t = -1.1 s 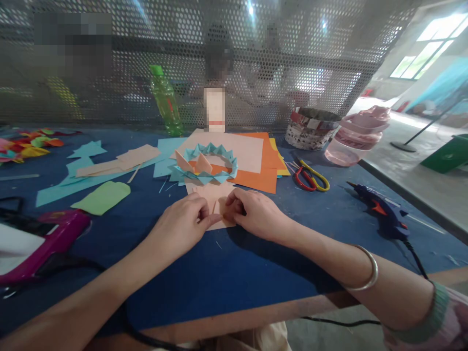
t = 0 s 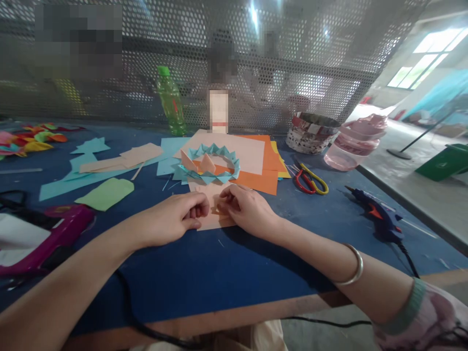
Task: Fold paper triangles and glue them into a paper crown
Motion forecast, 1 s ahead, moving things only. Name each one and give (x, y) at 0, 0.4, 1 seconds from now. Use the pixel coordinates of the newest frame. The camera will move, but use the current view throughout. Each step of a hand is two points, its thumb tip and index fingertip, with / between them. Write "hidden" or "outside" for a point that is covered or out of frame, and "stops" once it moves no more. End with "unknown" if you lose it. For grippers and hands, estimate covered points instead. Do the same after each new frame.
left hand: (200, 223)/(204, 218) (201, 222)/(203, 218) (207, 210)/(208, 212)
right hand: (224, 204)/(223, 199) (223, 210)/(216, 192) (224, 220)/(216, 219)

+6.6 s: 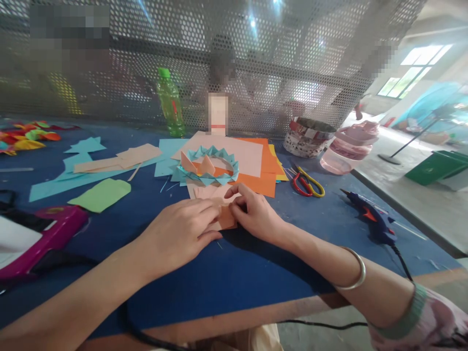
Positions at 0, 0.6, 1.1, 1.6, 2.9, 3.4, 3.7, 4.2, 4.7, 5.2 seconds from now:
small folded peach paper piece: (224, 214) (218, 216) (216, 217) (217, 216) (216, 217) (213, 208) (213, 207) (211, 209) (220, 225) (223, 209)
left hand: (219, 230)/(216, 223) (201, 213)/(206, 222) (210, 218)/(212, 226) (213, 217)/(212, 223) (211, 212)/(202, 221) (205, 214)/(198, 213) (202, 215)/(198, 213) (201, 214)/(201, 210) (203, 216)/(210, 224) (207, 212)/(222, 213)
right hand: (234, 207)/(227, 199) (238, 219)/(222, 208) (223, 224)/(220, 226) (226, 222)/(226, 224) (224, 214)/(231, 215) (231, 215)/(232, 211) (235, 216)/(227, 206) (217, 208)/(224, 207) (230, 221)/(221, 224) (237, 212)/(221, 211)

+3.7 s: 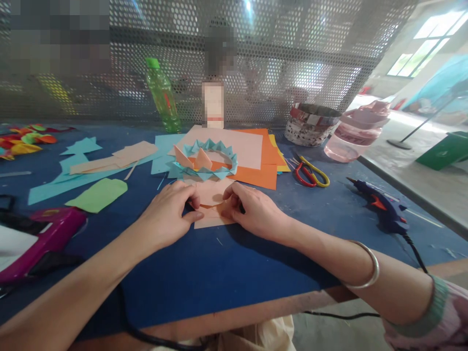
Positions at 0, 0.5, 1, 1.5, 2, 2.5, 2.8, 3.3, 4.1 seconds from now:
small folded peach paper piece: (211, 203) (210, 205) (219, 221) (221, 205) (221, 212) stops
left hand: (200, 212)/(196, 209) (199, 210)/(199, 207) (201, 213)/(208, 220) (204, 208)/(220, 208) (202, 219)/(228, 222) (196, 226)/(225, 229) (196, 225)/(222, 231) (196, 222)/(217, 232) (198, 226)/(225, 227)
right hand: (234, 211)/(225, 201) (216, 204)/(222, 202) (228, 217)/(219, 220) (236, 207)/(220, 206) (228, 215)/(222, 217) (224, 212)/(227, 215) (223, 211)/(228, 213) (225, 210)/(231, 214) (223, 209)/(234, 213)

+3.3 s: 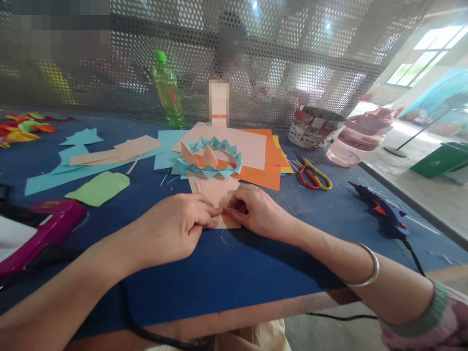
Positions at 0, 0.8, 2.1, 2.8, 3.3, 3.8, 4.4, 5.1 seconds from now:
small folded peach paper piece: (223, 214) (225, 211) (231, 206) (229, 199) (229, 199) (217, 182) (214, 192) (204, 185)
left hand: (201, 220)/(221, 230) (202, 223)/(229, 226) (200, 228)/(221, 235) (225, 206)/(222, 200) (220, 207)/(226, 208) (223, 196)/(220, 199) (219, 186)/(218, 189) (203, 181)/(201, 177)
right hand: (229, 209)/(235, 212) (227, 208)/(238, 212) (225, 209)/(235, 188) (230, 209)/(231, 186) (230, 195)/(227, 180) (220, 199)/(222, 211) (221, 208)/(227, 218) (363, 185)/(359, 194)

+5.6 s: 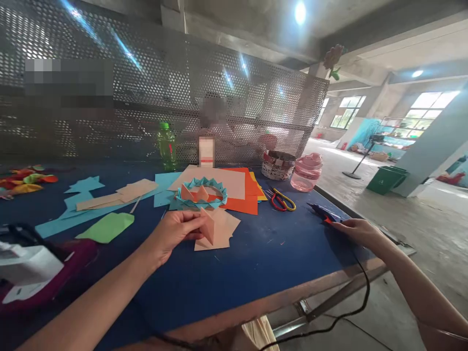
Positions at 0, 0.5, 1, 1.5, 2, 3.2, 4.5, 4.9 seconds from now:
small folded peach paper piece: (207, 227) (207, 228) (190, 210) (184, 210) (184, 210) (182, 208) (175, 204) (178, 203)
dark blue hot glue gun: (329, 216) (334, 208) (263, 184) (223, 216) (222, 221) (221, 222) (223, 221) (273, 199)
left hand: (213, 220)/(210, 220) (213, 219)/(213, 223) (195, 206)/(194, 208) (189, 202)/(186, 212) (190, 204)/(188, 213) (188, 200)/(186, 208) (177, 195)/(177, 198) (179, 195)/(178, 197)
right hand: (328, 221)/(338, 234) (335, 215)/(335, 218) (259, 187)/(255, 185) (220, 229)/(218, 233) (218, 233)/(221, 235) (218, 232)/(222, 235) (221, 232)/(226, 236) (266, 205)/(269, 210)

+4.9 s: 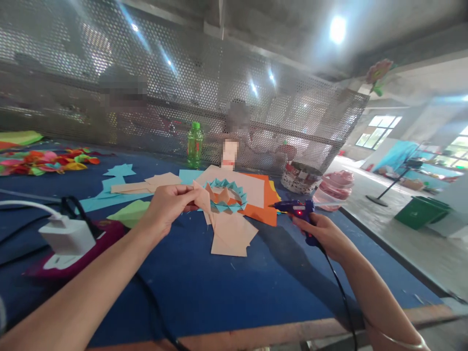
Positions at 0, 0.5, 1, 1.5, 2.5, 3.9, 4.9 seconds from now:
small folded peach paper piece: (203, 200) (207, 203) (208, 204) (210, 205) (218, 213) (261, 185) (242, 205)
dark blue hot glue gun: (299, 213) (318, 224) (318, 226) (318, 227) (360, 247) stops
blue and peach paper crown: (225, 196) (225, 196) (225, 196) (225, 196) (225, 196) (231, 196) (225, 228)
left hand: (206, 191)/(204, 194) (209, 196)/(208, 196) (212, 198)/(210, 196) (212, 200)/(210, 197) (224, 207)/(221, 213) (229, 202)/(227, 179) (222, 245)/(224, 218)
right hand: (291, 217)/(291, 223) (314, 224)/(314, 220) unknown

